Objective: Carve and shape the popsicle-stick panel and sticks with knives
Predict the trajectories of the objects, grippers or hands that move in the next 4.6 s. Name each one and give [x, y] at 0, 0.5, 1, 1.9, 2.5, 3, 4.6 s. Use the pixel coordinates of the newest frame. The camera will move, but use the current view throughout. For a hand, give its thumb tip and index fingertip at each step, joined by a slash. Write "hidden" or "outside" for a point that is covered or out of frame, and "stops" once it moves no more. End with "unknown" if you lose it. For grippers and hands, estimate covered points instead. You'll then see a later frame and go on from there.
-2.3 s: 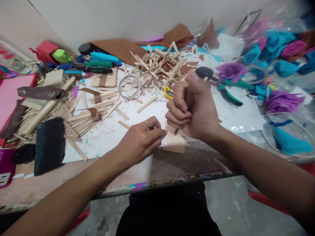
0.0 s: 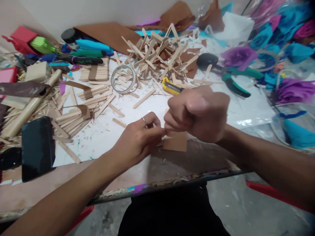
wooden-handled carving knife: hidden hidden [195, 86] [184, 97] [216, 75] [196, 85] hidden
popsicle stick: [166, 134] [167, 133] [175, 133] [183, 125] [169, 122] [157, 108] [165, 118]
left hand: [160, 137]/[165, 142] [163, 138]/[168, 140] [167, 138]/[173, 133] [171, 130]/[170, 134] [163, 121]/[164, 123] [158, 115]/[151, 120] [162, 123]/[162, 128]
right hand: [171, 101]/[198, 126] [177, 115]/[194, 130] [202, 35]/[196, 91] [169, 76]/[183, 93] [208, 49]/[216, 76] [164, 99]/[169, 96] unknown

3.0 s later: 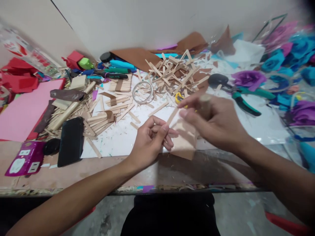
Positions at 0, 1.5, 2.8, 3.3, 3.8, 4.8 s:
wooden-handled carving knife: [205, 105] hidden [210, 120] [214, 113] [215, 115] [231, 103]
popsicle stick: [171, 119] [176, 127] [177, 132] [181, 132] [182, 128] [182, 126]
left hand: [172, 124]/[165, 128] [173, 132]/[173, 135] [173, 136]/[181, 133] [179, 147]/[182, 143] [182, 159]/[186, 145] [183, 159]/[189, 145]

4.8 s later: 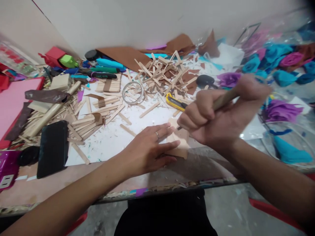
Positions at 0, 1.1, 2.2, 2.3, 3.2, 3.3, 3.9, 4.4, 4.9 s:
wooden-handled carving knife: [217, 105] [206, 111] [214, 104] [208, 106] [194, 116] [188, 118] [221, 120] [204, 117] [206, 114]
right hand: [245, 73]/[212, 123] [242, 75]/[208, 123] [257, 48]/[216, 106] [249, 57]/[210, 113] [201, 83]/[197, 126] [188, 91]/[194, 126] [228, 91]/[215, 130] [228, 83]/[205, 128] [239, 80]/[208, 122]

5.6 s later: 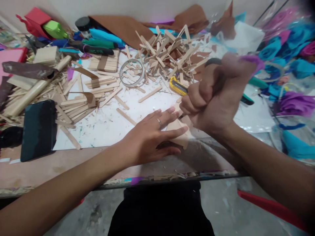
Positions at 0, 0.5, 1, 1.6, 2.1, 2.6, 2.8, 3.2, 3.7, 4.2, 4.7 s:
wooden-handled carving knife: [213, 90] [215, 90] hidden hidden hidden hidden hidden [200, 89] stops
popsicle stick: [178, 113] [179, 111] [180, 112] [169, 116] [171, 106] [169, 108] [168, 109] [164, 112] [162, 113] [170, 108] [173, 109]
left hand: [177, 150]/[186, 130] [177, 149]/[187, 130] [176, 145]/[184, 127] [165, 117]/[167, 118] [167, 111]/[163, 116] [165, 115]/[163, 122] [163, 116]/[162, 121] [161, 117]/[161, 121] [157, 117]/[158, 121] [156, 120]/[160, 114] [155, 121]/[162, 112]
right hand: [249, 20]/[215, 97] [265, 17]/[219, 95] unknown

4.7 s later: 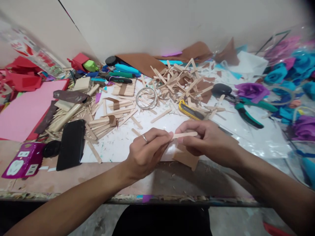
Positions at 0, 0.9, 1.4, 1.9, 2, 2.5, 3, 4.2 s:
wooden-handled carving knife: [208, 117] [198, 119] [200, 112] [219, 115] [214, 116] [218, 118] [230, 121] [205, 121]
popsicle stick: [184, 135] [187, 140] [181, 141] [184, 144] [181, 142] [182, 144] [185, 148] [186, 151]
left hand: [168, 143]/[175, 138] [170, 148]/[174, 152] [176, 142]/[181, 140] [178, 145]/[184, 145] [177, 146]/[183, 144] [176, 145]/[180, 147] [179, 152]/[178, 154] [175, 153]/[176, 157]
right hand: [176, 140]/[177, 140] [200, 126]/[194, 125] [200, 123]/[204, 122] [205, 110]/[208, 117] [229, 92]/[210, 130] [234, 87]/[225, 132] [245, 87]/[228, 133] [217, 88]/[209, 127]

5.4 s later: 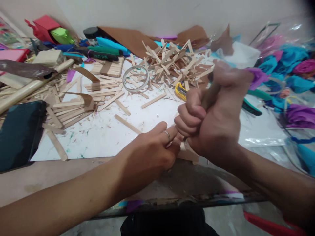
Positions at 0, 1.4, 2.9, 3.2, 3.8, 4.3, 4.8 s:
wooden-handled carving knife: [207, 102] [216, 95] [195, 94] [212, 87] [217, 87] [225, 96] [232, 107]
right hand: [215, 36]/[207, 112] [217, 39]/[227, 104] [209, 23]/[193, 105] [236, 21]/[219, 88] [257, 9]/[223, 88] unknown

